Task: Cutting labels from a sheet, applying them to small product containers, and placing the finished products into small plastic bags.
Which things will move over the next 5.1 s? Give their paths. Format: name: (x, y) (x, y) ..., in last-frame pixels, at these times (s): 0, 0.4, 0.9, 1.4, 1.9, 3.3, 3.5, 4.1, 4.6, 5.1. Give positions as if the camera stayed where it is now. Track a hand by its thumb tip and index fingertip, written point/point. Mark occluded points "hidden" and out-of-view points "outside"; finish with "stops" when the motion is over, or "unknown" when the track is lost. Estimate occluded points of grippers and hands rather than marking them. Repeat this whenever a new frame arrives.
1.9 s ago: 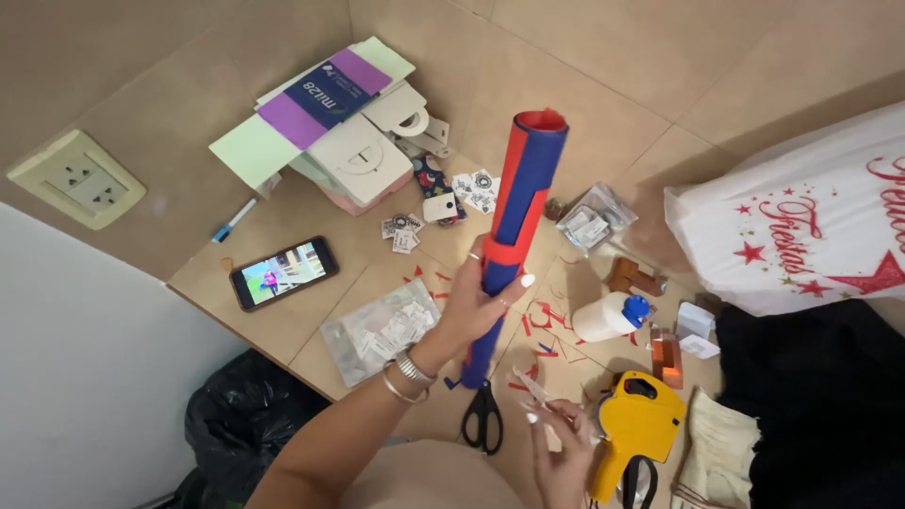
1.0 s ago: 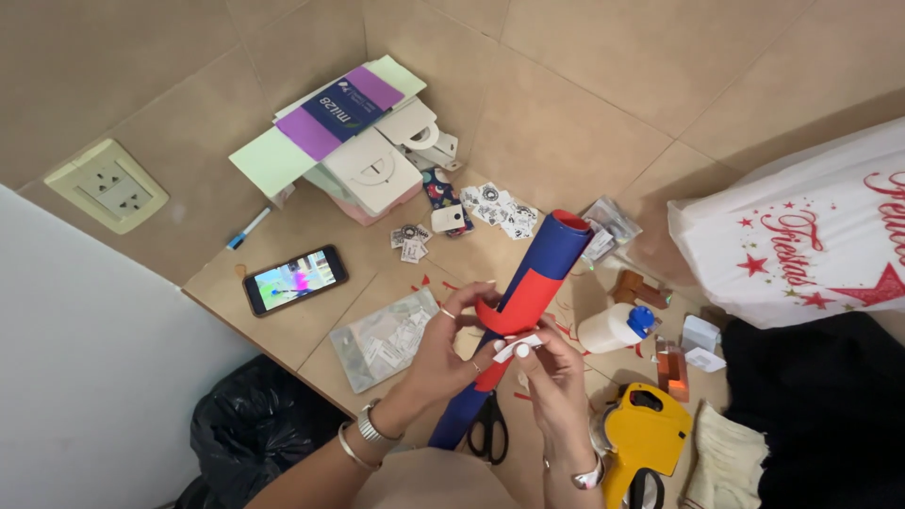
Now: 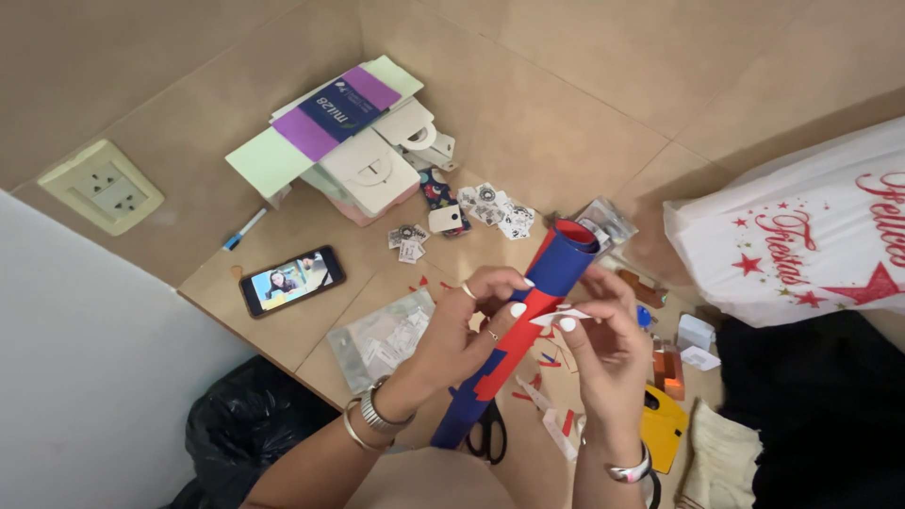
roll of red and blue paper: (515, 334) (521, 342) (524, 349) (496, 326) (505, 331) (531, 357) stops
small white printed label: (560, 317) (543, 324) (544, 326) (507, 309) (512, 317) (535, 367) (534, 370) (541, 377) stops
black-handled scissors: (489, 423) (489, 423) (489, 423) (486, 412) (493, 415) (714, 349) (722, 351) (620, 350) (635, 350) (619, 355)
left hand: (515, 304)/(527, 290) (528, 320)/(524, 315) (534, 327)/(528, 323) (504, 305)/(511, 288) (508, 312)/(508, 301) (527, 357)/(536, 351) (527, 360)/(535, 357) stops
right hand: (563, 318)/(565, 313) (547, 329)/(554, 323) (538, 339)/(598, 299) (484, 435)/(494, 402) (488, 437)/(506, 413) (781, 256)/(776, 282) (764, 255)/(796, 298) (683, 318)/(678, 324) (688, 302)/(693, 328) (671, 304)/(683, 349)

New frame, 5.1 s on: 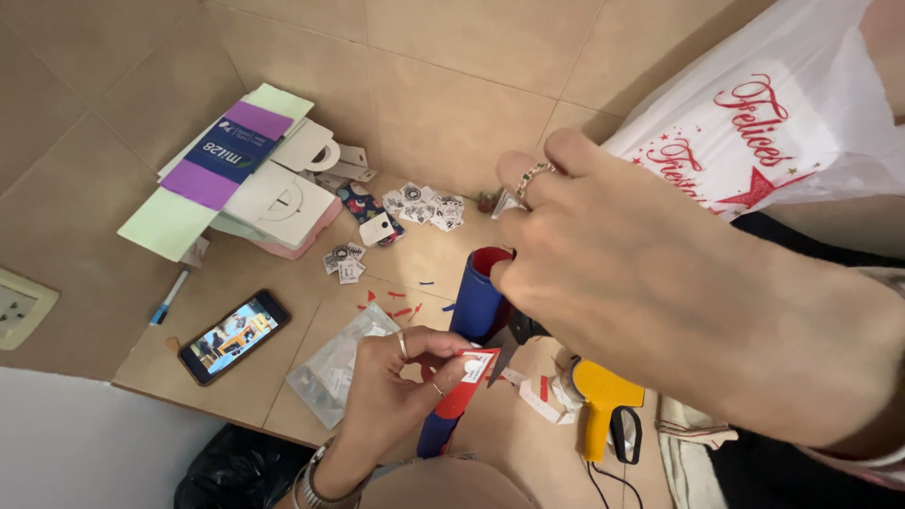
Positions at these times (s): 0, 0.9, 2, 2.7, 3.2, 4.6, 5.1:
roll of red and blue paper: (464, 353) (470, 352) (489, 366) (458, 327) (456, 324) (499, 310) (509, 321)
small white printed label: (475, 366) (467, 362) (479, 370) (457, 337) (462, 337) (425, 280) (428, 323)
black-handled scissors: (520, 331) (518, 336) (524, 371) (570, 357) (543, 362) (512, 328) (519, 352)
small curled piece of red paper: hidden hidden hidden hidden hidden (430, 293) (432, 339)
left hand: (462, 359)/(472, 352) (454, 356)/(461, 347) (469, 357)/(472, 354) (449, 328)/(450, 322) (453, 326)/(461, 321) (423, 277)/(421, 268) (425, 317)/(428, 309)
right hand: (559, 268)/(580, 307) (546, 279)/(549, 314) (528, 324)/(498, 299) (638, 399)/(610, 343) (588, 391)/(573, 348) (495, 346)/(524, 319) (519, 396)/(536, 357)

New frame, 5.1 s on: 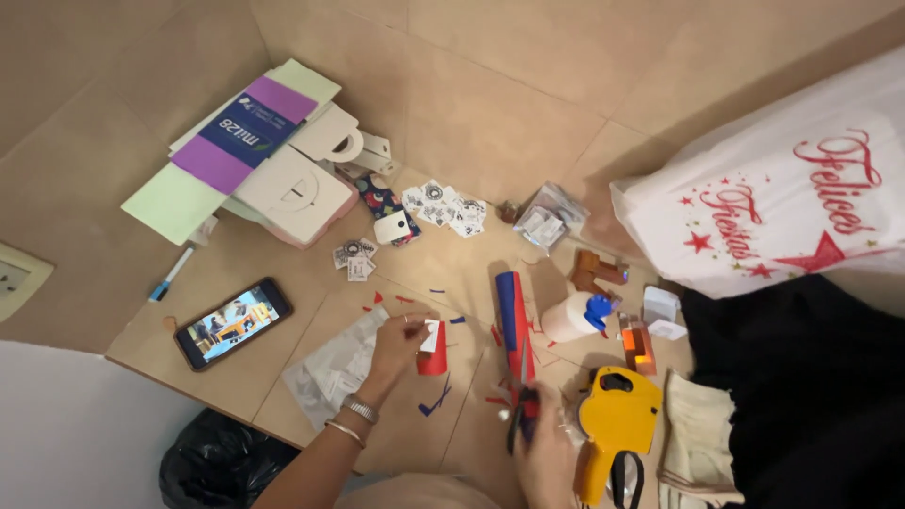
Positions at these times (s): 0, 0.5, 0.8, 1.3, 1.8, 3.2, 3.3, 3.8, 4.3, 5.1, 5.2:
roll of red and blue paper: (518, 361) (509, 362) (508, 411) stops
small white printed label: (430, 335) (417, 329) (427, 314) (440, 345) (469, 378) (479, 407) (479, 407) (480, 407) (480, 399) (485, 373) (490, 376)
black-handled scissors: (525, 400) (457, 430) stops
small curled piece of red paper: (433, 353) (422, 341) (409, 349) stops
white glue bottle with blue cap: (575, 317) (575, 317) (575, 317) (568, 315) (586, 356) (608, 397) (610, 401) (613, 408) (614, 417) (614, 439) (612, 438)
left hand: (428, 329)/(432, 320) (411, 323)/(413, 317) (419, 330)/(420, 323) (438, 357)/(439, 334) (464, 390)/(478, 370) (479, 421)/(494, 391) (480, 421)/(493, 394) (481, 418)/(495, 397) (479, 410)/(495, 382) (475, 384)/(480, 377) (477, 391)/(483, 380)
right hand: (516, 426)/(539, 388) (480, 422)/(494, 390) (580, 339)/(541, 326) (596, 305)/(572, 298) (599, 377)/(619, 324) (619, 433)/(652, 354) (618, 436)/(653, 356) outside/(654, 439) outside/(673, 436) (615, 500)/(633, 391) (611, 499)/(632, 388)

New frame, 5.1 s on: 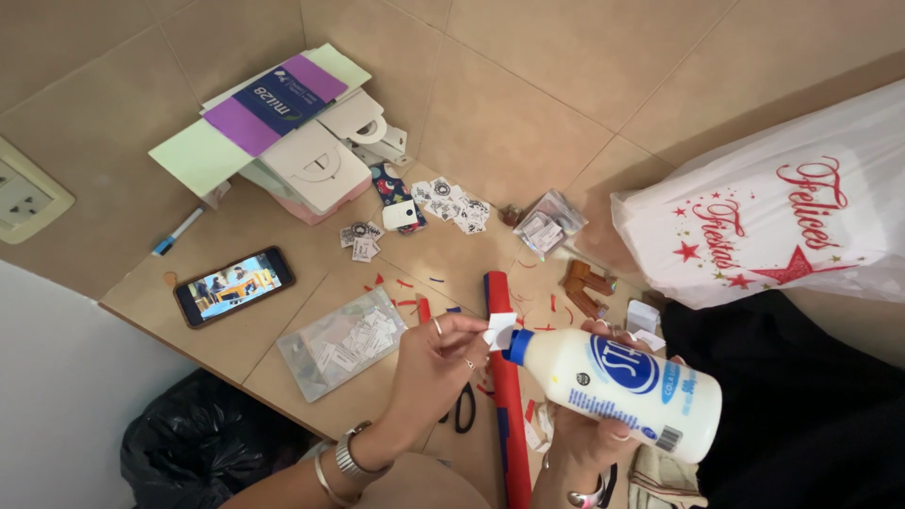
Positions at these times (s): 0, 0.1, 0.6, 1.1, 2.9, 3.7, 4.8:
small white printed label: (501, 331) (504, 335) (499, 327) (507, 339) (512, 331) (507, 326) (439, 337)
white glue bottle with blue cap: (619, 386) (617, 386) (627, 397) (623, 392) (621, 404) (635, 399) (585, 319)
left hand: (491, 339)/(494, 335) (491, 348)/(497, 339) (484, 336)/(491, 331) (492, 352)/(501, 341) (499, 342)/(503, 333) (490, 337)/(499, 327) (426, 339)/(428, 333)
right hand: (620, 432)/(638, 347) (617, 431)/(637, 346) (616, 438)/(687, 374) (615, 436)/(683, 374) outside/(699, 507) (636, 446)/(696, 384) (435, 335)/(437, 324)

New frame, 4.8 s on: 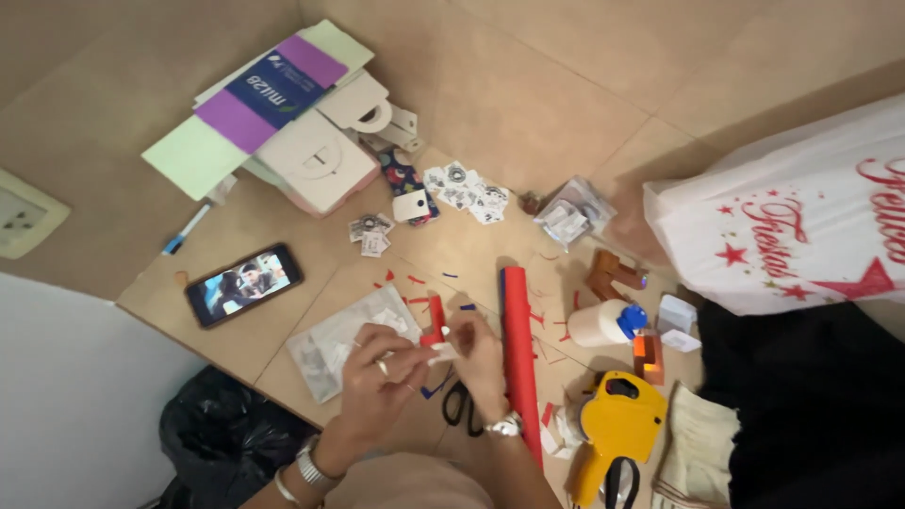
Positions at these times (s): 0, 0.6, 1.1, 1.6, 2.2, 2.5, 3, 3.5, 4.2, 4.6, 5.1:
small white printed label: (443, 353) (458, 370) (475, 378) (484, 398) (493, 383) (495, 385) (493, 379) (488, 388) (485, 394) (478, 393) (474, 402)
small curled piece of red paper: (434, 320) (446, 325) (498, 356) (492, 370) (505, 385) (507, 390) (497, 386) (487, 389) (481, 395) (471, 402) (464, 409)
left hand: (429, 355)/(431, 350) (440, 375)/(446, 368) (453, 382)/(459, 375) (467, 393)/(468, 394) (476, 390)/(486, 387) (479, 393)/(486, 388) (477, 397)/(479, 378) (487, 382)/(479, 321) (477, 389)/(464, 336) (469, 387)/(451, 335) (466, 380)/(450, 336)
right hand: (447, 336)/(449, 324) (452, 331)/(454, 321) (510, 355)/(499, 340) (508, 385)/(521, 361) (512, 409)/(535, 366) (524, 407)/(539, 362) (503, 391)/(537, 364) (484, 398)/(526, 366) (475, 406)/(525, 373) (492, 406)/(524, 382) (484, 415)/(516, 387)

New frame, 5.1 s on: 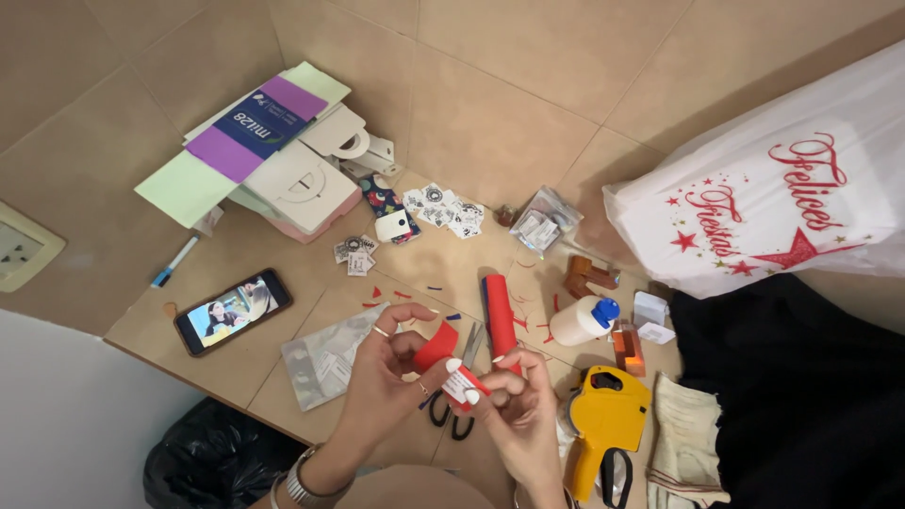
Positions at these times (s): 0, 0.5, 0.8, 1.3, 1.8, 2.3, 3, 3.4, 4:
left hand: (452, 362)/(435, 324) (475, 389)/(448, 317) (457, 362)/(444, 312) (457, 377)/(439, 306) (461, 387)/(449, 331) (458, 388)/(439, 330) (466, 373)/(449, 315) (467, 378)/(461, 326) (451, 364)/(443, 320)

